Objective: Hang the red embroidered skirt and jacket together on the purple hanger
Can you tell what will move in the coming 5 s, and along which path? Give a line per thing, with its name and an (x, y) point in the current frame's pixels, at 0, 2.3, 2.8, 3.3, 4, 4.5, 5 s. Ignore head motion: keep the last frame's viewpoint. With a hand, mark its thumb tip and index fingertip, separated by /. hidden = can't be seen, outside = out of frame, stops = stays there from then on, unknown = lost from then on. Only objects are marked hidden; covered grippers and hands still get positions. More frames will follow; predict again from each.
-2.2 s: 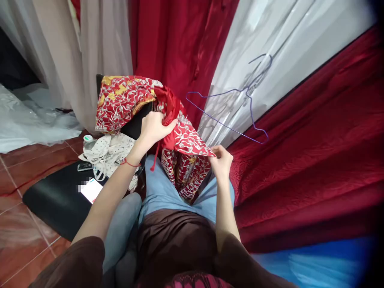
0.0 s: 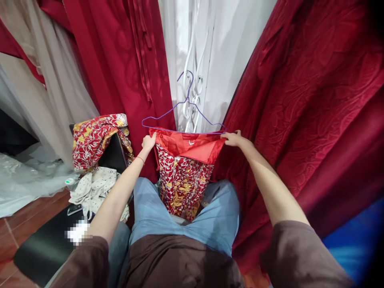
red embroidered skirt: (186, 172) (181, 167) (180, 168) (184, 166) (179, 166) stops
right hand: (225, 141)/(220, 140) (199, 125)/(195, 120) (206, 126)/(206, 116) (196, 125)/(209, 110) (177, 128)/(172, 122) (173, 129)/(168, 132) (173, 130)/(170, 128)

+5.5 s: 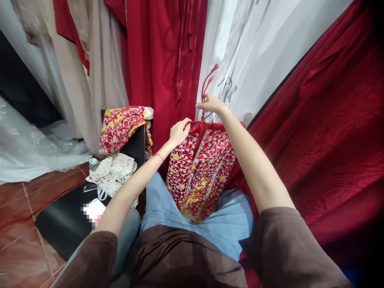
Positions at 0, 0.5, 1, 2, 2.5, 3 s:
red embroidered skirt: (201, 168) (200, 168) (202, 162) stops
left hand: (188, 124)/(192, 124) (188, 124)/(191, 123) (189, 123)/(190, 123) (187, 171)/(187, 173) (189, 170)/(190, 171) (192, 170)/(193, 173)
right hand: (194, 104)/(196, 100) (204, 153)/(203, 156) (191, 162)/(192, 164) (189, 170)/(189, 173) (190, 165)/(192, 171) (193, 160)/(193, 164)

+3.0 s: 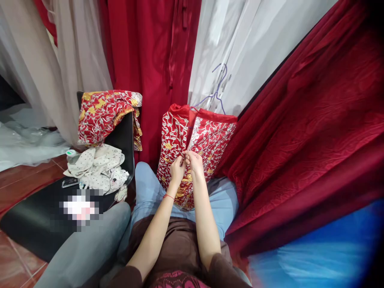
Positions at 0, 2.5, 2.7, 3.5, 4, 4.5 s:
left hand: (184, 160)/(185, 163) (172, 101)/(169, 104) (172, 98)/(170, 104) (174, 123)/(165, 112) (163, 113)/(162, 115) unknown
right hand: (186, 150)/(186, 154) (244, 119)/(242, 119) (242, 116)/(240, 114) (236, 131)/(240, 121) (243, 130)/(245, 129) (247, 118)/(246, 126)

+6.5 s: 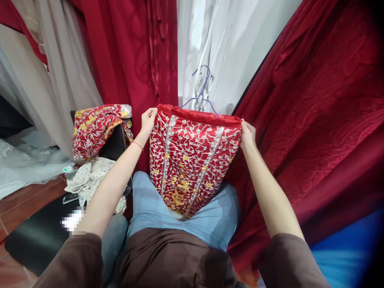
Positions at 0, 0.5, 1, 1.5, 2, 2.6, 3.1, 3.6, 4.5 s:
left hand: (158, 107)/(158, 111) (169, 104)/(166, 112) (173, 114)/(174, 113) (156, 151)/(163, 157) (167, 156)/(170, 162) (161, 157)/(159, 158) (166, 158)/(167, 160) (163, 156)/(169, 164) (167, 160)/(166, 161)
right hand: (242, 116)/(241, 128) (247, 118)/(241, 126) (246, 123)/(240, 127) (230, 137)/(229, 134) (175, 151)/(175, 152) (175, 155)/(172, 161) (171, 172)/(167, 176) (169, 189)/(164, 194) (172, 170)/(169, 169)

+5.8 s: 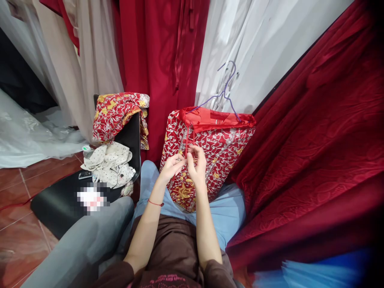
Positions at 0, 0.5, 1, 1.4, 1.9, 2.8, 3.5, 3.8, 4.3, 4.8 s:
left hand: (189, 160)/(184, 163) (189, 158)/(184, 163) (190, 159)/(184, 163) (189, 158)/(185, 162) (165, 143)/(163, 141) (190, 111)/(189, 116) (191, 110)/(187, 112) (185, 118)/(186, 120) (177, 115)/(176, 119) (194, 129)/(192, 130)
right hand: (191, 153)/(189, 149) (195, 151)/(194, 152) (192, 151)/(187, 152) (183, 158)/(179, 158) (218, 151)/(215, 152) (190, 114)/(190, 118) (196, 112)/(198, 115) (199, 119)/(199, 120) (193, 130)/(192, 132) (192, 122)/(188, 121)

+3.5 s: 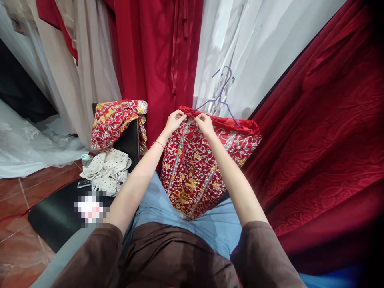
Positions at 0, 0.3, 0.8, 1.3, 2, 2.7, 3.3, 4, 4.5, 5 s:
left hand: (188, 116)/(185, 117) (182, 124)/(183, 125) (175, 121)/(174, 125) (191, 135)/(190, 135) (188, 132)/(186, 135) (179, 117)/(179, 118) (172, 112)/(173, 112) (178, 118)/(181, 111) (175, 109)/(178, 106) (175, 114)/(176, 111)
right hand: (193, 118)/(195, 120) (196, 124)/(196, 125) (191, 136)/(190, 137) (190, 128)/(186, 127) (189, 129)/(188, 129) (201, 123)/(198, 122) (212, 120)/(209, 118) (244, 131)/(244, 128) (248, 130)/(248, 136) (242, 137)/(240, 140)

